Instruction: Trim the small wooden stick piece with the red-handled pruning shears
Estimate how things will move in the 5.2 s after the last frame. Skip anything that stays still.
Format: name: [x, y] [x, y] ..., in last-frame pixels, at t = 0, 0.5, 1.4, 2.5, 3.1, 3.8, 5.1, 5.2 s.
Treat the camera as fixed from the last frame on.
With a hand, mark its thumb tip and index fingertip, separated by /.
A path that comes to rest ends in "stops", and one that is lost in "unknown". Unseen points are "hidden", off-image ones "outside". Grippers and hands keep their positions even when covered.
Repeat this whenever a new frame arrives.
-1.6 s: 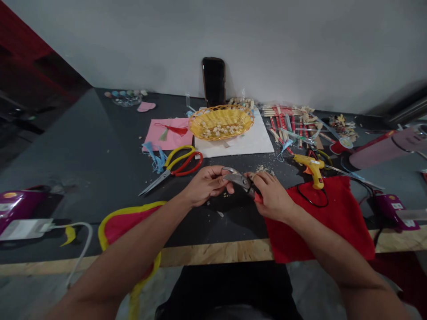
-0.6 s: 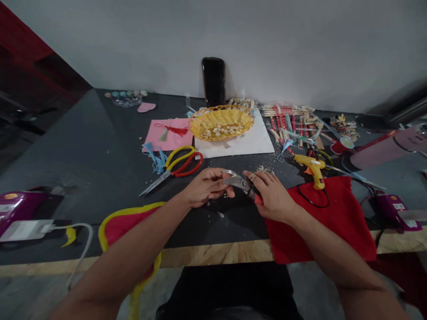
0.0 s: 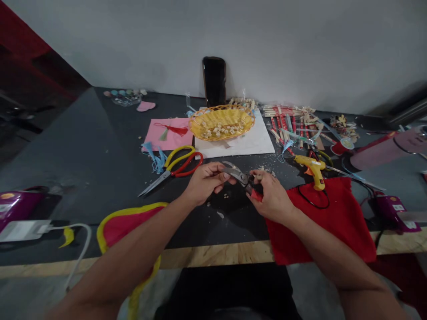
left hand: [235, 174]/[229, 177] [234, 177]/[231, 178] [237, 180]/[233, 182] [235, 183]/[231, 186] [236, 180]/[234, 181] [237, 179]/[234, 181] [237, 181]/[233, 182] [237, 183]/[233, 186]

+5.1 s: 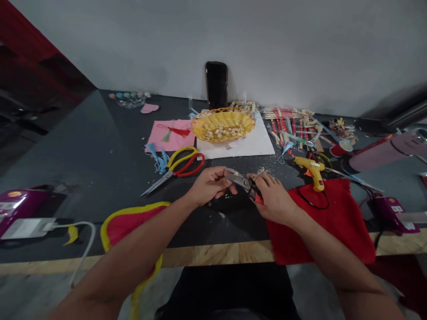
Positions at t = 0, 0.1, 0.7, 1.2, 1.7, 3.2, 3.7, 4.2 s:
red-handled pruning shears: [246, 184] [247, 186] [247, 187] [247, 189] [248, 188] [258, 178] [257, 175] [260, 175]
small wooden stick: [226, 174] [227, 175] [226, 176] [228, 179] [226, 177] [232, 174] [223, 165] [222, 162]
left hand: [238, 180]/[234, 183] [238, 183]/[234, 186] [238, 182]/[235, 185] [235, 184]/[234, 192] [238, 183]/[233, 188] [236, 174]/[232, 182] [227, 166]/[227, 172] [228, 167]/[227, 171]
right hand: [255, 197]/[247, 178] [256, 197]/[247, 174] [256, 199]/[247, 182] [256, 198]/[245, 177] [256, 201]/[247, 184] [260, 186]/[255, 175] [258, 179]/[260, 175] [292, 150]/[290, 151]

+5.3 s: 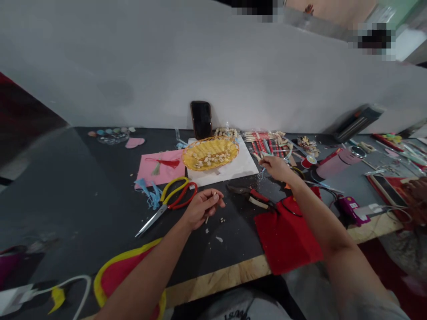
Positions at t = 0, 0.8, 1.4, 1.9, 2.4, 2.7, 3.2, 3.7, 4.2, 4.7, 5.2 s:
small wooden stick: [214, 198] [207, 219] [208, 216] [209, 213] [209, 215] [210, 216] [223, 193] [222, 187] [216, 182] [212, 184] [212, 184]
yellow woven basket of beads: [210, 154] [210, 154] [211, 155] [237, 149] [262, 143] stops
left hand: [221, 195]/[221, 198] [220, 196]/[220, 197] [220, 195]/[220, 197] [216, 190]/[220, 195] [218, 193]/[221, 195] [222, 196]/[224, 195] [230, 193]/[230, 190] [226, 190]/[226, 185] [219, 184]/[219, 180] [214, 185]/[215, 183] [215, 185]/[217, 183]
right hand: [264, 165]/[258, 166] [244, 184]/[239, 185] [231, 151]/[230, 155] unknown

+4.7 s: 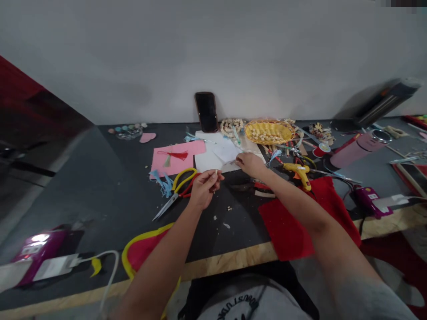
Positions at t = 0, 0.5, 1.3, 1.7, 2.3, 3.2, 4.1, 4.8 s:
red-handled pruning shears: [252, 187] [251, 187] [249, 187] [250, 185] [269, 166] [264, 169] [242, 175] [242, 177]
small wooden stick: [216, 173] [217, 174] [219, 174] [217, 173] [219, 173] [219, 176] [222, 176] [222, 180]
left hand: [219, 174]/[220, 172] [220, 174]/[222, 173] [221, 175]/[223, 174] [220, 174]/[221, 173] [222, 175]/[222, 173] [222, 175]/[222, 174] [224, 177]/[226, 176] [229, 179]/[230, 183]
right hand: [237, 163]/[238, 162] [232, 196]/[232, 196] [250, 195]/[254, 188] [254, 192]/[256, 190] [270, 179]/[270, 176] [267, 191]/[261, 176] [260, 193]/[248, 181] [258, 193]/[246, 182]

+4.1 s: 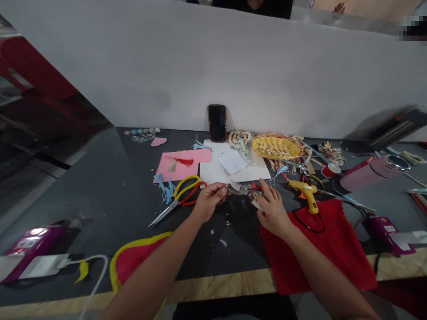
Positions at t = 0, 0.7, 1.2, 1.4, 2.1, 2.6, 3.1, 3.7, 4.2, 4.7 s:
small wooden stick: [225, 188] [225, 192] [224, 192] [224, 194] [226, 196] [226, 197] [226, 198] [231, 193] stops
left hand: [228, 190]/[229, 189] [232, 192]/[233, 196] [231, 193]/[233, 195] [234, 196]/[234, 198] [233, 196]/[233, 202] [232, 196]/[231, 205] [235, 199]/[232, 204] [235, 193]/[233, 197] [235, 196]/[231, 203] [236, 195]/[232, 197]
right hand: [263, 210]/[251, 196] [261, 210]/[249, 196] [257, 208]/[251, 194] [256, 208]/[254, 186] [257, 209]/[251, 187] [259, 209]/[251, 187] [257, 207]/[250, 188] [262, 207]/[255, 184] stops

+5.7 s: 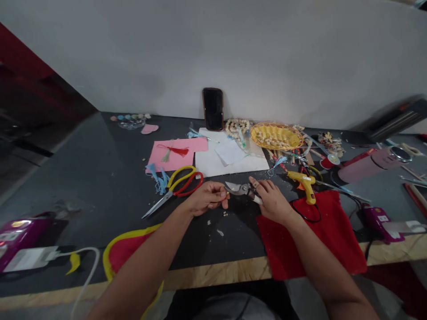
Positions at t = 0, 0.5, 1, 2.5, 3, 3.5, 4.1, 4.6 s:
small wooden stick: [225, 192] [226, 186] [226, 189] [225, 186] [225, 186] [224, 186] [224, 188] [222, 179]
left hand: [231, 194]/[226, 199] [231, 186]/[227, 192] [231, 190]/[227, 196] [230, 185]/[223, 192] [230, 188]/[224, 192] [229, 187]/[223, 193] [230, 187]/[226, 194] [224, 180]/[223, 185]
right hand: [261, 201]/[249, 178] [259, 197]/[250, 179] [262, 200]/[250, 178] [260, 201]/[248, 182] [260, 201]/[249, 178] [259, 199]/[249, 182] [261, 201]/[250, 178] [262, 197]/[254, 192]

